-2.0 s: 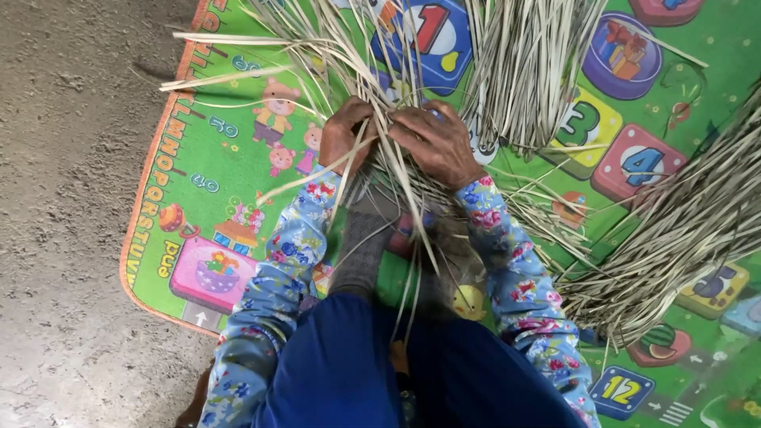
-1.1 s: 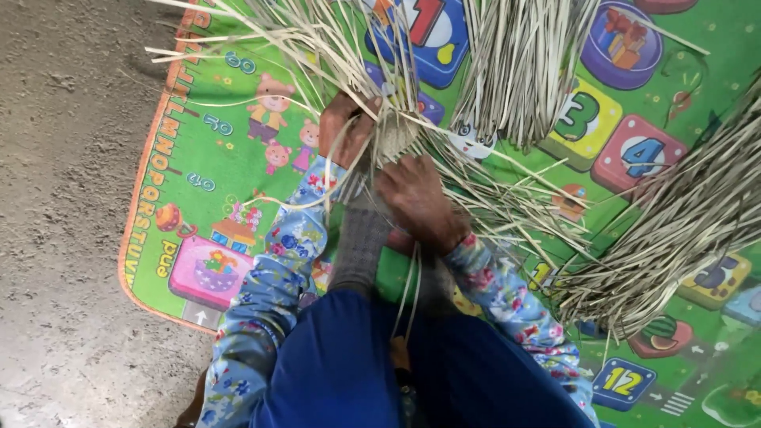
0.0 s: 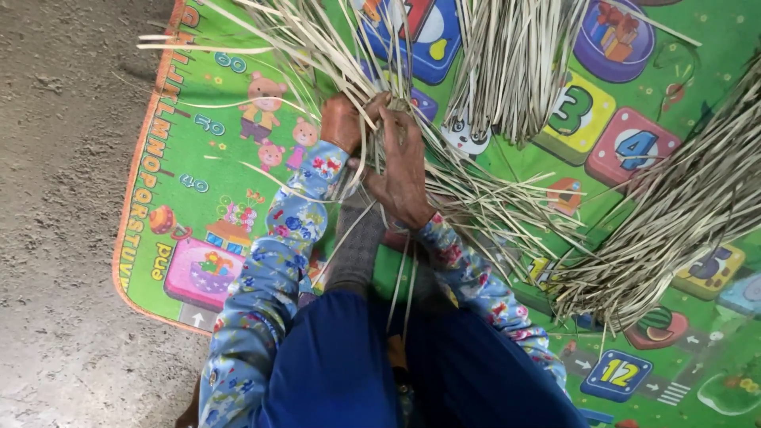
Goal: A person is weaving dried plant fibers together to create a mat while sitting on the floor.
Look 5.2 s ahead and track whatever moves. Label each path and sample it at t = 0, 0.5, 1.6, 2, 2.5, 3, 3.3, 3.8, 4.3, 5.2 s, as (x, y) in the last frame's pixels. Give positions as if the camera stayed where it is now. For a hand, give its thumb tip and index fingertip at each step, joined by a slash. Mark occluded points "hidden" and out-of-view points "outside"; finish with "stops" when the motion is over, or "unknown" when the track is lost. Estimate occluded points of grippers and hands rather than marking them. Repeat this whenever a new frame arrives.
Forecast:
left hand: (391, 99)/(375, 104) (376, 92)/(355, 115) (380, 91)/(371, 99) (387, 89)/(373, 112) (379, 86)/(379, 96) (343, 40)/(344, 98) (284, 27)/(271, 44) (371, 126)/(340, 120) outside (381, 107)/(362, 104)
right hand: (347, 160)/(379, 107) (502, 74)/(522, 56) (385, 158)/(405, 129) (367, 161)/(411, 119) (359, 172)/(407, 119) (357, 171)/(402, 123) (367, 181)/(400, 126) (375, 182)/(395, 124) (390, 185)/(397, 126) (423, 173)/(425, 135)

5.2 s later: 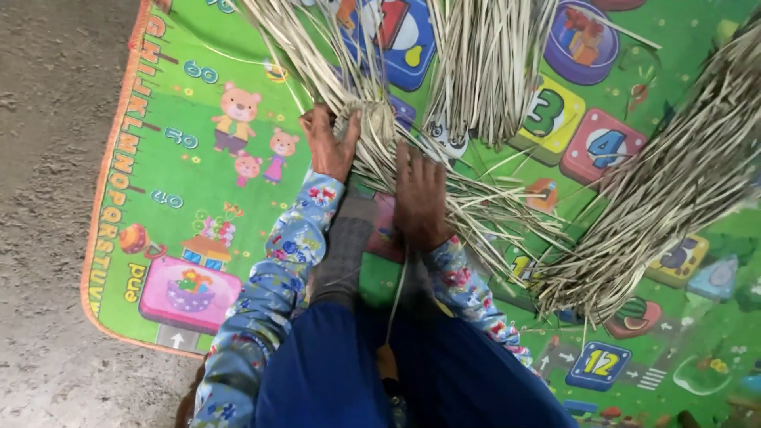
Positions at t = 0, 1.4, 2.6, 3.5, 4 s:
single dried fiber strand: hidden hidden (426, 103) (369, 115) (343, 114)
left hand: (357, 115)/(338, 112) (326, 124)/(321, 112) (399, 164)/(397, 153) (361, 122)/(365, 118) (289, 102)/(296, 97)
right hand: (402, 180)/(402, 142) (476, 121)/(482, 117) (408, 149)/(403, 148) (368, 122)/(369, 107) (391, 130)/(388, 131)

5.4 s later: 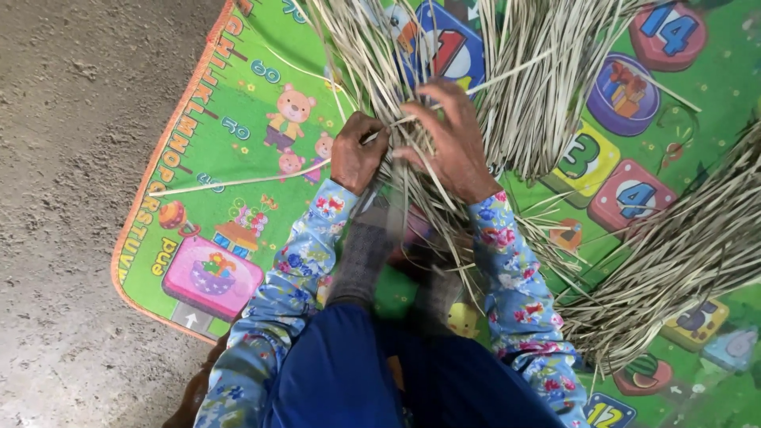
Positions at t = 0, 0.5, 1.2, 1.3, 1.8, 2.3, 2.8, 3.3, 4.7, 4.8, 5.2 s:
partly woven fiber mat: (398, 143) (401, 140) (404, 142) (402, 141) (399, 142) (403, 144) (397, 146) (405, 140) (410, 154) stops
left hand: (384, 129)/(385, 133) (395, 134)/(395, 133) (397, 132)/(395, 125) (401, 139)/(400, 131) (395, 134)/(400, 132) (399, 142)/(396, 136) (386, 131)/(392, 135) (397, 138)/(394, 137) (396, 134)/(380, 135) (400, 135)/(382, 139) (371, 118)/(355, 125)
right hand: (387, 152)/(402, 105) (413, 144)/(388, 103) (403, 127)/(406, 128) (403, 123)/(403, 123) (412, 140)/(402, 141) (404, 130)/(391, 126) (407, 142)/(396, 137) (404, 128)/(394, 122) (402, 169)/(445, 150) (381, 192)/(437, 160) (388, 196)/(428, 159)

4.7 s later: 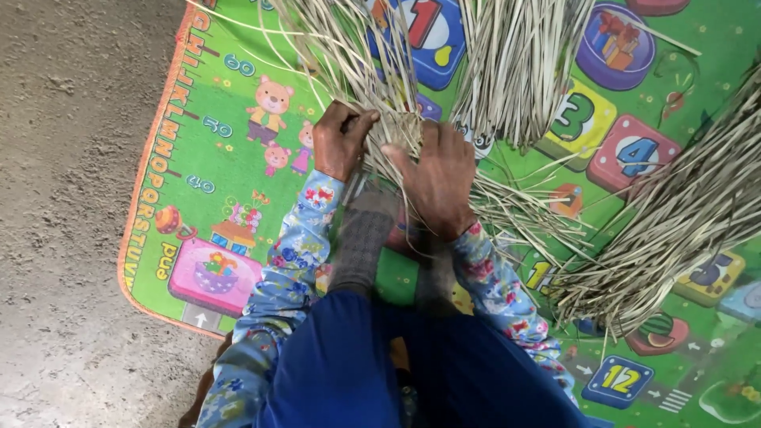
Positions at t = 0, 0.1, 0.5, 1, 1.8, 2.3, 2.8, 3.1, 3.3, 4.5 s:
partly woven fiber mat: (390, 133) (395, 131) (389, 132) (403, 129) (416, 137) (380, 125) (365, 95) (366, 89) (361, 81) (361, 138)
left hand: (376, 115)/(360, 118) (379, 115)/(362, 121) (346, 101)/(332, 110) (402, 123)/(389, 80) (411, 123)/(391, 119) (364, 107)/(352, 96) (340, 88)/(345, 96) (342, 83)/(342, 70) (336, 74)/(337, 69) (346, 152)/(316, 130)
right hand: (382, 150)/(425, 126) (364, 176)/(418, 137) (377, 179)/(412, 137) (404, 165)/(408, 132) (407, 156)/(427, 132) (409, 154)/(440, 117) (340, 207)/(405, 140) (398, 163)/(420, 123) (487, 167)/(493, 124) (415, 136)/(406, 128)

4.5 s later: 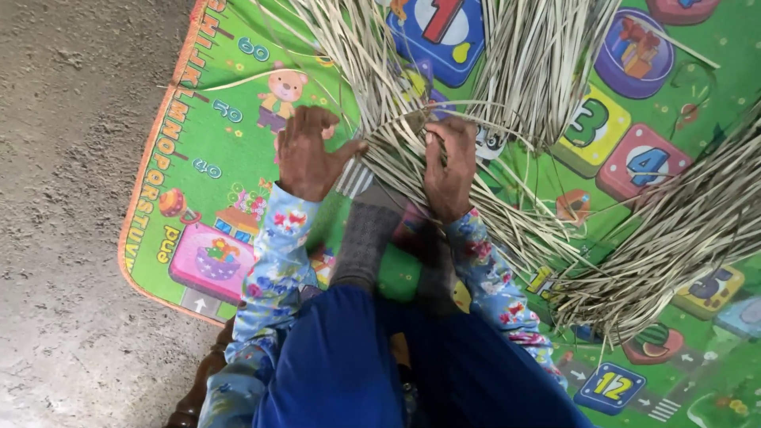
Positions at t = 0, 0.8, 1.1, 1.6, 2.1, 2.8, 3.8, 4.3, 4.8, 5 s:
partly woven fiber mat: (392, 131) (410, 135) (414, 133) (414, 130) (425, 124) stops
single dried fiber strand: hidden hidden hidden hidden hidden hidden hidden hidden (516, 85) (462, 97)
left hand: (362, 144)/(333, 120) (411, 125)/(389, 123) (413, 109)/(406, 113) (398, 106)/(387, 119) (368, 97)/(365, 88) (377, 105)/(386, 104) (384, 108)/(393, 117) (382, 109)/(392, 120) (418, 129)/(423, 125) (442, 143)/(445, 141)
right hand: (435, 133)/(427, 124) (451, 153)/(456, 141) (446, 148)/(439, 166) (454, 149)/(456, 141) (483, 147)/(482, 141) (472, 126)/(463, 121) (519, 116)/(532, 109) (529, 103)/(532, 103) (514, 113)/(517, 105) (427, 162)/(436, 154)

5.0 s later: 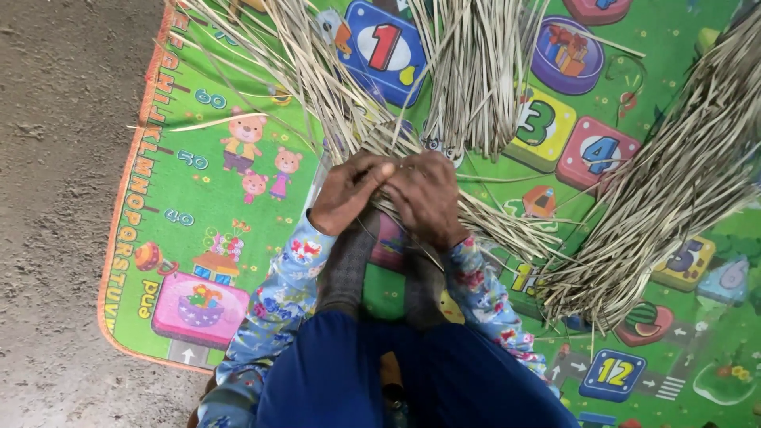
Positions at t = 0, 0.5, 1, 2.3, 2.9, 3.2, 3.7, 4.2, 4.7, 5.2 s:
partly woven fiber mat: (366, 140) (366, 140) (366, 140) (366, 140) (349, 162) (353, 161) (351, 159) (352, 158) (343, 162) (338, 164)
single dried fiber strand: (402, 119) (368, 160) (355, 145) (356, 163) (363, 144) (364, 150) (362, 145) (358, 140) (366, 129) (335, 143)
left hand: (390, 164)/(394, 161) (347, 147)/(358, 148) (311, 140)/(330, 141) (313, 160)/(318, 153) (347, 160)/(341, 148) (345, 158)/(350, 150) (343, 151)/(352, 149) (355, 147)/(347, 142) (329, 154)/(330, 161) (333, 153)/(332, 150)
right hand: (381, 183)/(387, 175) (384, 174)/(378, 169) (379, 147)/(378, 143) (383, 167)/(380, 168) (380, 144)/(378, 140) (379, 146)/(375, 145) (376, 138)/(370, 136) (368, 139)/(364, 136) (423, 86)/(433, 107) (357, 132)/(337, 122)

